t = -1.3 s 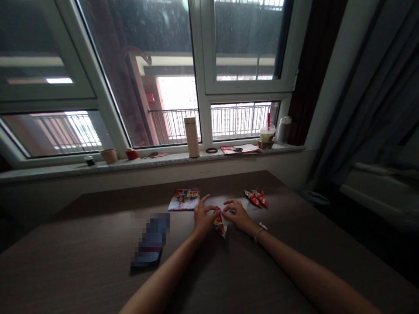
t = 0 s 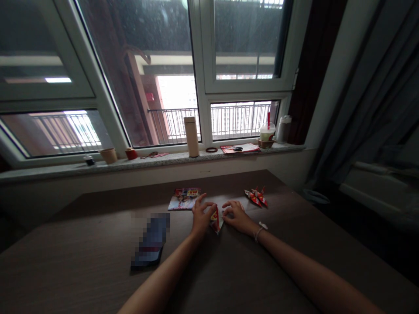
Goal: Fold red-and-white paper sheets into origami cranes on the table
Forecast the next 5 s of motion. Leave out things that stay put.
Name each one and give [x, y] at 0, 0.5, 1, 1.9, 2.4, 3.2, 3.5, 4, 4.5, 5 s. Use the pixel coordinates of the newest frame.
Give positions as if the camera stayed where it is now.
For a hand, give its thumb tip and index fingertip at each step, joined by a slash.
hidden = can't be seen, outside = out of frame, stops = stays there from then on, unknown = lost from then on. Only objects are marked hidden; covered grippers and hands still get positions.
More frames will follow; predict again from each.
partly folded red-and-white origami paper: [217, 220] [223, 209] [224, 212] [222, 216] stops
left hand: [214, 205]/[215, 206] [213, 208]/[216, 210] [213, 214]/[216, 211] [216, 215]/[217, 211] [216, 216]/[217, 212] [216, 217]/[216, 210] [216, 217]/[217, 211] [218, 221]/[219, 220] [224, 231]/[220, 221] [224, 234]/[219, 219]
right hand: [224, 218]/[223, 219] [231, 209]/[230, 209] [231, 210]/[230, 210] [228, 213]/[228, 213] [227, 215]/[227, 214] [226, 217]/[224, 215] [225, 218]/[224, 217] [225, 221]/[224, 219] [226, 226]/[224, 219] [226, 232]/[224, 219]

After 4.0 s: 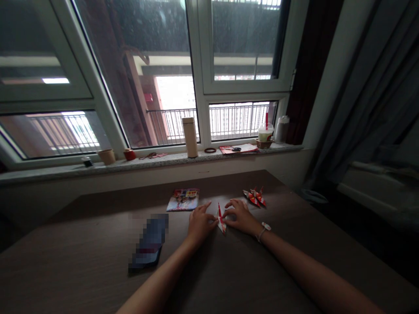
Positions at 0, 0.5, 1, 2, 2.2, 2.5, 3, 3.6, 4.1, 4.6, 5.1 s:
partly folded red-and-white origami paper: [221, 219] [221, 218] [221, 219] [220, 220] [220, 220] [220, 221] [221, 225] [222, 228] [222, 225] [221, 226] [221, 230]
left hand: [216, 221]/[218, 221] [223, 231]/[219, 222] [222, 235]/[218, 219] [213, 221]/[214, 214] stops
right hand: [224, 222]/[222, 219] [224, 226]/[223, 219] [225, 232]/[223, 219] [224, 219]/[224, 213] [224, 219]/[224, 215] [223, 219]/[224, 217] [221, 218]/[222, 216] [222, 213]/[220, 211] [222, 209]/[222, 213] [221, 213]/[221, 215] [219, 218]/[221, 219]

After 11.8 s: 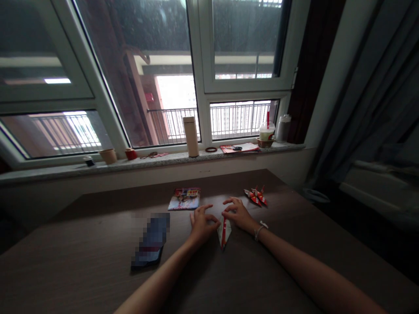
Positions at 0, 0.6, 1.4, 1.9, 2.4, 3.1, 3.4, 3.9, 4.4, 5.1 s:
partly folded red-and-white origami paper: [224, 231] [223, 227] [222, 224] [221, 219] [222, 223] stops

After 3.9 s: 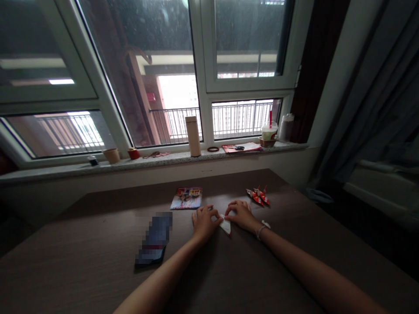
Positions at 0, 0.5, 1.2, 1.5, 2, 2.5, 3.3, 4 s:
left hand: [221, 220]/[220, 219] [220, 216]/[220, 216] [217, 219]/[220, 216] [217, 217]/[219, 216] [218, 220]/[218, 215] [222, 228]/[218, 216] [223, 233]/[218, 216] [219, 225]/[218, 216]
right hand: [225, 216]/[225, 216] [224, 216]/[226, 216] [227, 217]/[225, 214] [227, 215]/[225, 215] [226, 221]/[225, 216] [226, 227]/[225, 216] [227, 233]/[225, 216] [227, 216]/[227, 216]

